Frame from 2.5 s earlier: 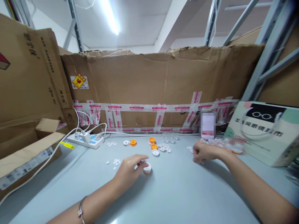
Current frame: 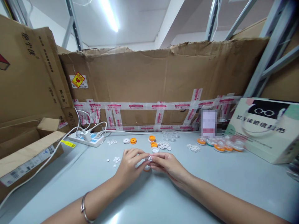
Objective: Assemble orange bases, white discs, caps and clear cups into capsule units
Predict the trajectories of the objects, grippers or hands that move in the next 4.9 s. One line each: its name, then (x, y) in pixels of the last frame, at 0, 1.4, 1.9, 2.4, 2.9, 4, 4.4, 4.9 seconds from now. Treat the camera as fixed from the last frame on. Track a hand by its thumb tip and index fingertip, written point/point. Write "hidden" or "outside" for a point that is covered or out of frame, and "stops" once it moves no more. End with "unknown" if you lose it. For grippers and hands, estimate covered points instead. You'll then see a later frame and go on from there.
white perforated plastic insert: hidden hidden hidden hidden hidden (170, 145) (160, 146) (149, 155)
left hand: (147, 161)/(151, 157) (148, 164)/(152, 161) (147, 163)/(151, 164) (148, 163)/(149, 159) (145, 159)/(146, 158) (144, 160)/(146, 158) (145, 160)/(146, 158) (145, 160)/(146, 155)
right hand: (150, 156)/(146, 157) (148, 161)/(149, 160) (150, 161)/(149, 158) (149, 161)/(149, 163) (168, 148)/(171, 148) (170, 144)/(168, 142) (163, 146)/(164, 143) (150, 159)/(150, 154)

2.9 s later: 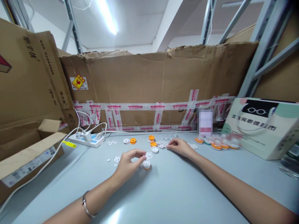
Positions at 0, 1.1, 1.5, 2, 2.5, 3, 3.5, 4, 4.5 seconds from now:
white perforated plastic insert: hidden (168, 143) (159, 144) (148, 152) (147, 154) (147, 156) stops
left hand: (145, 156)/(146, 155) (144, 157)/(146, 156) (145, 157)/(146, 155) (145, 157)/(146, 152) (145, 156)/(144, 159) (145, 156)/(144, 159) (145, 157)/(145, 161) stops
right hand: (167, 146)/(169, 146) (169, 142)/(167, 141) (162, 144)/(163, 142) (150, 156)/(150, 151) (149, 158)/(147, 154) (153, 160)/(147, 158) (153, 162)/(146, 160) (154, 162)/(146, 157) (152, 160)/(147, 159)

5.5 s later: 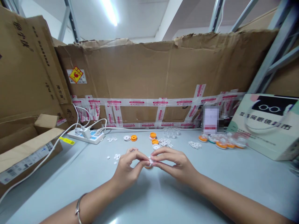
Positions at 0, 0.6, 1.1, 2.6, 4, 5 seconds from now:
orange base with white top: (149, 165) (149, 165) (147, 164) (144, 156) stops
white perforated plastic insert: (150, 161) (150, 159) (148, 161) (144, 154) (147, 153) hidden
white perforated plastic insert: (151, 161) (150, 159) (148, 161) (144, 154) (147, 153) hidden
left hand: (148, 161)/(148, 164) (146, 157)/(147, 158) (151, 169)/(149, 161) (148, 163)/(143, 155) (150, 157)/(147, 152) (151, 158)/(147, 156)
right hand: (156, 164)/(151, 163) (156, 162)/(149, 160) (151, 158)/(147, 160) (171, 129)/(169, 126) (152, 150)/(149, 146) (150, 149)/(155, 149)

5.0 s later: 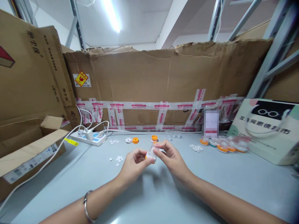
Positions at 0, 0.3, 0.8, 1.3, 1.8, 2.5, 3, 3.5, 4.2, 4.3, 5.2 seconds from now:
orange base with white top: (150, 157) (151, 160) (150, 159) (150, 159) (149, 160) (176, 142) (216, 150) (218, 150) stops
clear plastic cup: (152, 152) (155, 155) (153, 153) (152, 153) (151, 155) (177, 137) (215, 145) (219, 146) stops
left hand: (155, 158)/(150, 157) (157, 162)/(151, 159) (155, 159)/(150, 158) (155, 158)/(149, 157) (156, 160)/(150, 159) (151, 155)/(148, 149) (150, 157)/(151, 157) (116, 138)/(119, 136) (150, 165)/(151, 168) (152, 168)/(152, 169) (129, 140)/(130, 142)
right hand: (154, 150)/(158, 150) (152, 153)/(160, 152) (154, 152)/(157, 151) (154, 152)/(157, 151) (154, 153)/(160, 148) (176, 138)/(178, 133) (215, 146)/(212, 142) (198, 131)/(203, 132) (171, 144)/(171, 148) (168, 148)/(167, 151) (166, 152)/(163, 154)

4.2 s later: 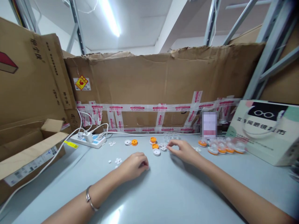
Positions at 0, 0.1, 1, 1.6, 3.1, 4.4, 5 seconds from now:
round white disc: (128, 142) (128, 142) (128, 141) (149, 168) stops
left hand: (147, 167)/(148, 169) (149, 170)/(149, 171) (127, 143)/(129, 144) (140, 163)/(147, 169) (102, 160)/(106, 160) (144, 165)/(145, 167) (146, 167)/(146, 168)
right hand: (168, 146)/(168, 150) (165, 150)/(164, 153) (163, 154)/(160, 156) (161, 155)/(158, 155) (149, 173)/(147, 167) (148, 172)/(145, 171) (147, 171)/(144, 172)

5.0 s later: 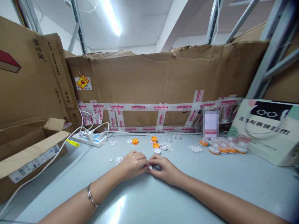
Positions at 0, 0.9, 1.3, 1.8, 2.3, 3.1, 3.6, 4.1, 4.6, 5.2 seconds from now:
round white disc: (149, 167) (149, 165) (149, 166) (148, 167) (149, 167) (154, 162) stops
tiny white plastic cap: hidden hidden hidden hidden hidden hidden hidden hidden (119, 158) (152, 160)
left hand: (147, 165)/(147, 167) (144, 167)/(148, 168) (145, 168)/(150, 168) (144, 166)/(148, 170) (143, 166)/(148, 170) (150, 141)/(151, 141) (132, 141)/(133, 142) (111, 160)/(114, 161) (116, 158)/(119, 161) (151, 161)/(153, 160)
right hand: (148, 170)/(145, 170) (151, 168)/(147, 165) (150, 168)/(149, 168) (150, 170)/(146, 170) (151, 170)/(148, 171) (155, 168)/(156, 159) (155, 169)/(151, 162) (153, 171)/(151, 162) stops

